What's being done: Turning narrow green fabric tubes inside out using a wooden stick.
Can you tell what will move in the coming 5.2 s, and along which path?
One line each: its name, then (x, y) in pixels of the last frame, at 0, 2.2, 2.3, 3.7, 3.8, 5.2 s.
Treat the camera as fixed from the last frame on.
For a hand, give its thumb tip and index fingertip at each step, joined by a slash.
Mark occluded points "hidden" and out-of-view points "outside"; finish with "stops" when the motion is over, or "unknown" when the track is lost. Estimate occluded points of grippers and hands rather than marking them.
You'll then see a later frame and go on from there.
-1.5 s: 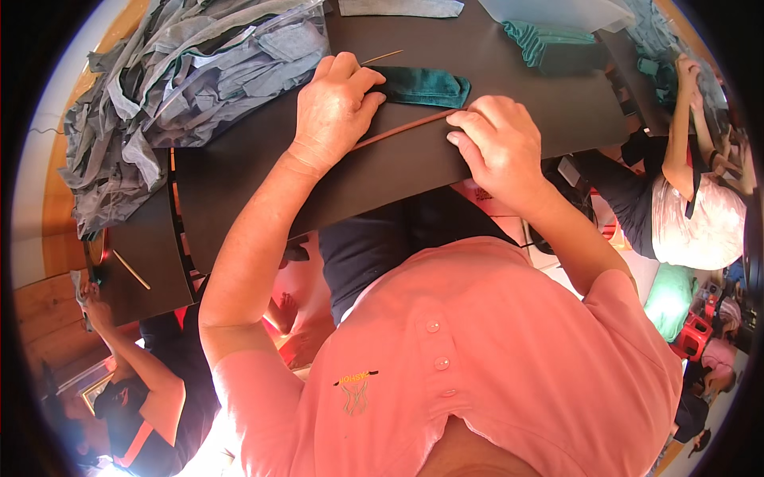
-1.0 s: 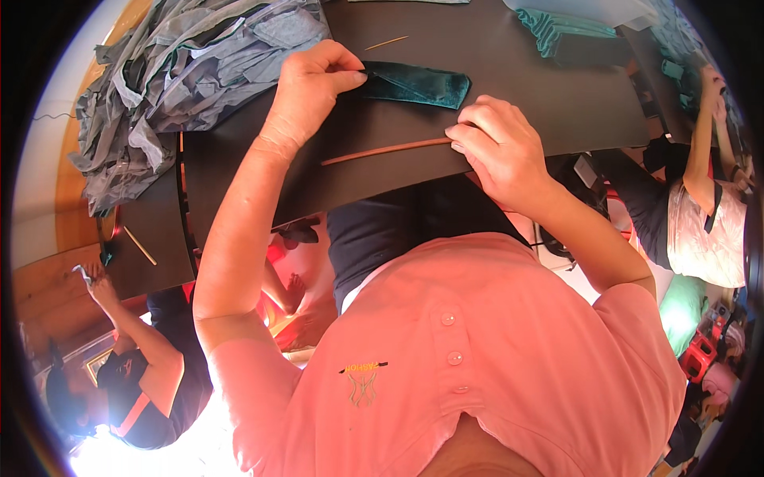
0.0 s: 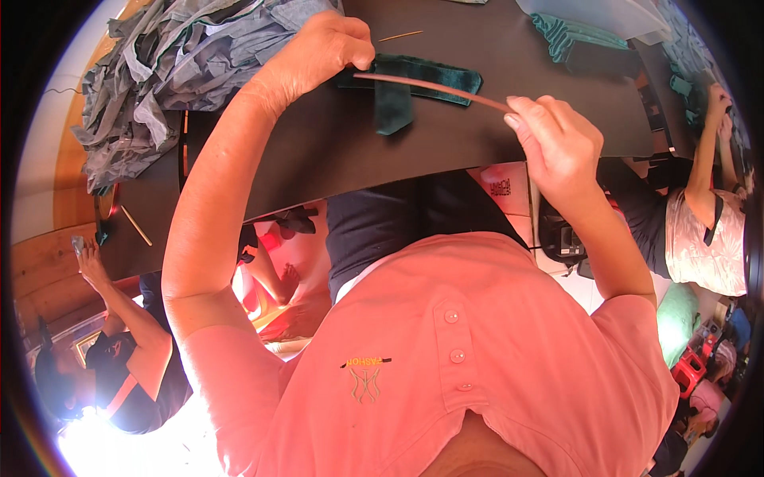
brown wooden stick: (439, 87) (450, 146) (450, 143) (463, 150) (463, 150) (473, 155)
green velvet fabric tube: (392, 98) (383, 123) (381, 123) (390, 140) (389, 141) (399, 148)
left hand: (363, 61)/(355, 63) (338, 116)/(364, 101) (319, 119)/(328, 84) (289, 141)/(324, 110) (289, 141)/(323, 112) (324, 146)/(343, 122)
right hand: (512, 122)/(516, 107) (474, 165)/(477, 157) (476, 161)/(481, 150) (490, 160)/(495, 148) (489, 161)/(496, 148) (497, 167)/(505, 154)

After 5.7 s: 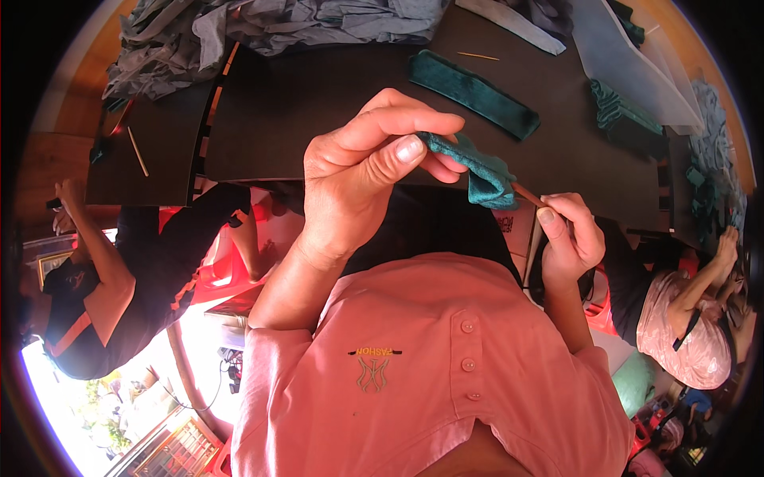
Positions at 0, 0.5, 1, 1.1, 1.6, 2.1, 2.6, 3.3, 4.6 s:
brown wooden stick: (524, 193) (520, 198) (513, 212) (510, 217) (502, 242) (516, 202) (519, 200) (526, 198) (517, 203)
green velvet fabric tube: (476, 166) (477, 173) (477, 192) (478, 196) (479, 193) (472, 175) (476, 175) (481, 167) (464, 176)
left hand: (422, 144)/(449, 119) (427, 147)/(450, 130) (435, 162)/(454, 140) (442, 169)/(458, 145) (456, 157)/(462, 137) (433, 130)/(445, 123) (440, 133)/(444, 126) (450, 148)/(449, 120) (443, 163)/(442, 134)
right hand: (540, 209)/(549, 201) (534, 214)/(541, 207) (522, 221)/(525, 216) (518, 224)/(520, 220) (511, 225)/(512, 226) (524, 217)/(531, 212) (526, 216)/(535, 213) (533, 217)/(549, 214) (533, 222)/(548, 220)

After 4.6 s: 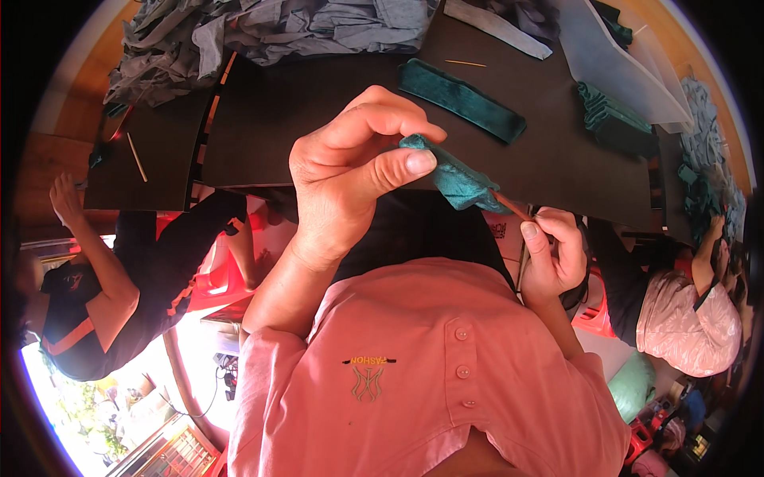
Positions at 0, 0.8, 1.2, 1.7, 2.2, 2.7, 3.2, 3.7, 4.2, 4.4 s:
brown wooden stick: (509, 205) (511, 211) (507, 209) (508, 205) (499, 204) (487, 169) (502, 178) (496, 188) (480, 191) (480, 196)
green velvet fabric tube: (455, 179) (461, 188) (458, 183) (460, 183) (453, 167) (439, 140) (460, 119) (452, 135) (434, 149) (439, 154)
left hand: (432, 165)/(432, 138) (433, 162)/(440, 145) (430, 157)/(432, 149) (426, 159)/(433, 136) (419, 152)/(433, 136) (476, 251)/(492, 236) (455, 208)/(466, 189) (415, 142)/(434, 118) (395, 121)/(412, 125) (402, 121)/(417, 129)
right hand: (525, 224)/(540, 220) (523, 229)/(537, 225) (518, 225)/(530, 222) (521, 223)/(536, 222) (517, 222)/(528, 223) (509, 194)/(512, 197) (516, 203)/(524, 203) (514, 213)/(525, 208) (505, 218)/(509, 215) (501, 218)/(503, 216)

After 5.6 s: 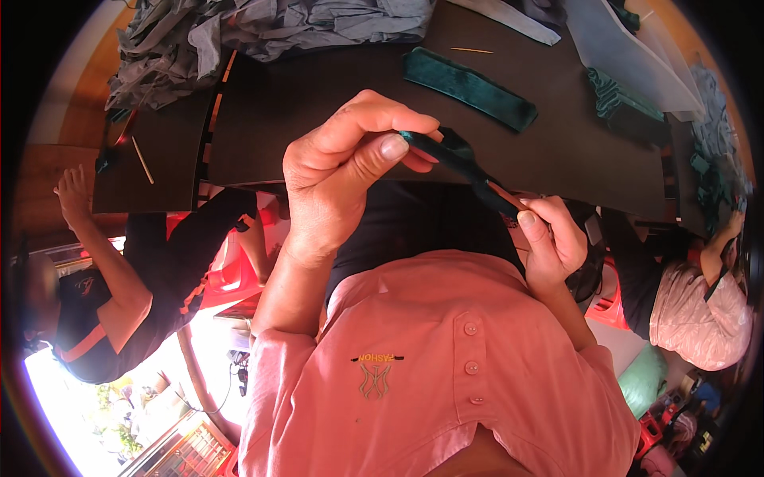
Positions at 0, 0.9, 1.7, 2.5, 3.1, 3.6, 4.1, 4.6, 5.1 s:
brown wooden stick: (503, 194) (506, 188) (552, 100) (424, 222) (441, 228) (484, 286) (506, 281) (479, 239) (457, 243)
green velvet fabric tube: (460, 160) (466, 171) (401, 123) (440, 151) (431, 148) (426, 140) stops
left hand: (405, 140)/(426, 120) (409, 143)/(424, 128) (327, 82)/(321, 68) (414, 208)/(420, 144) (362, 232)/(359, 208) (354, 162)/(355, 159) (337, 150)/(338, 147) (373, 190)/(373, 182) (385, 186)/(394, 132)
right hand: (521, 213)/(527, 205) (528, 205)/(533, 206) (480, 160)/(481, 151) (483, 194)/(486, 161) (504, 195)/(492, 160) (522, 230)/(531, 215) (529, 252)/(541, 239) (523, 241)/(537, 234) (486, 183)/(485, 167)

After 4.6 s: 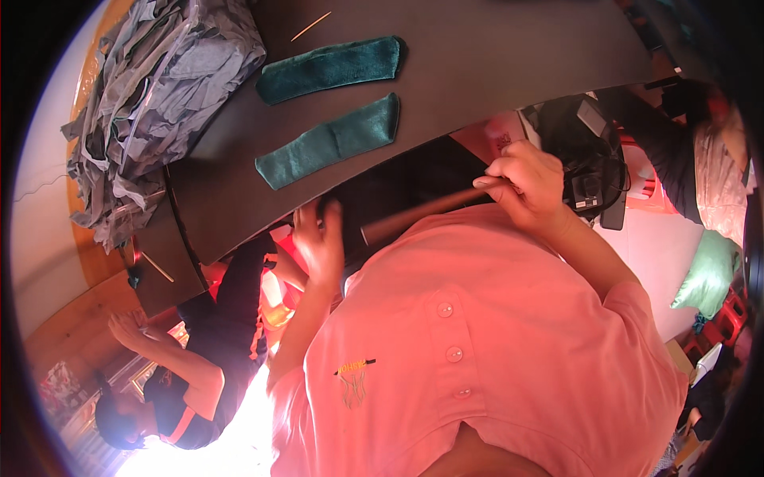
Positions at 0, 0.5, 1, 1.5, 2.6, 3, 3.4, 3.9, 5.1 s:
brown wooden stick: (427, 210) (391, 236) (390, 229) outside outside hidden (446, 76) (385, 137) (375, 143)
green velvet fabric tube: (330, 142) (326, 149) (343, 161) (386, 113) outside outside hidden hidden hidden
green velvet fabric tube: (331, 68) (331, 68) (331, 68) (331, 68) (331, 68) (331, 68) (320, 113) (328, 112) (311, 136)
left hand: (328, 202)/(324, 195) (315, 210)/(282, 168) (312, 206)/(299, 186) (302, 138)/(311, 148) outside outside (324, 155)/(320, 140) (319, 109)/(304, 122) (289, 132)/(287, 132)
right hand: (481, 186)/(492, 172) (390, 158)/(379, 144) (412, 141)/(402, 140) (469, 62)/(475, 59) outside unknown

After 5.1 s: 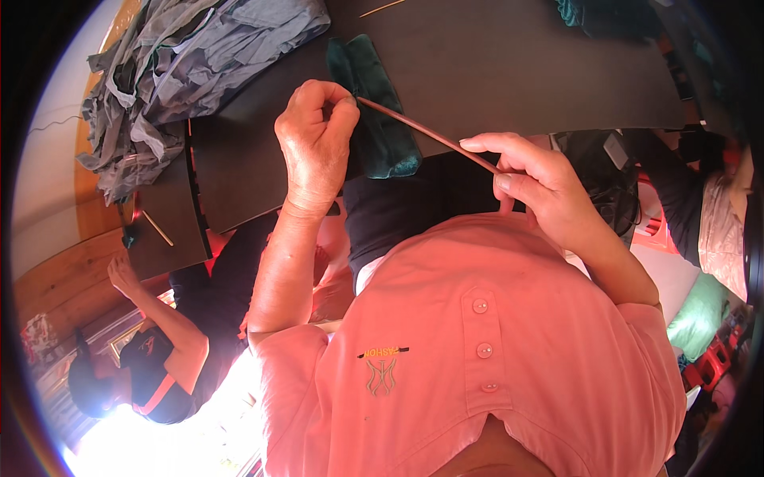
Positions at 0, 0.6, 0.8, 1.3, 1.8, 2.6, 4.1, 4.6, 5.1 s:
brown wooden stick: (432, 134) (437, 132) (426, 125) (439, 127) (442, 132) (462, 135) (481, 140) stops
green velvet fabric tube: (362, 113) (372, 97) (376, 83) (329, 94) (312, 110) (342, 98) (346, 125) (345, 130) (341, 122)
left hand: (345, 103)/(344, 102) (368, 111)/(360, 112) (373, 111)/(367, 112) (310, 108)/(295, 63) (324, 96)/(351, 73) (355, 93)/(368, 72) (312, 108)/(315, 90) (317, 115)/(320, 95) (308, 96)/(314, 77)
right hand: (504, 178)/(472, 145) (505, 173)/(474, 144) (477, 164)/(447, 134) (476, 161)/(455, 127) (474, 168)/(460, 133) (487, 170)/(484, 145) (505, 164)/(501, 141) (506, 165)/(501, 142) (512, 157)/(500, 136)

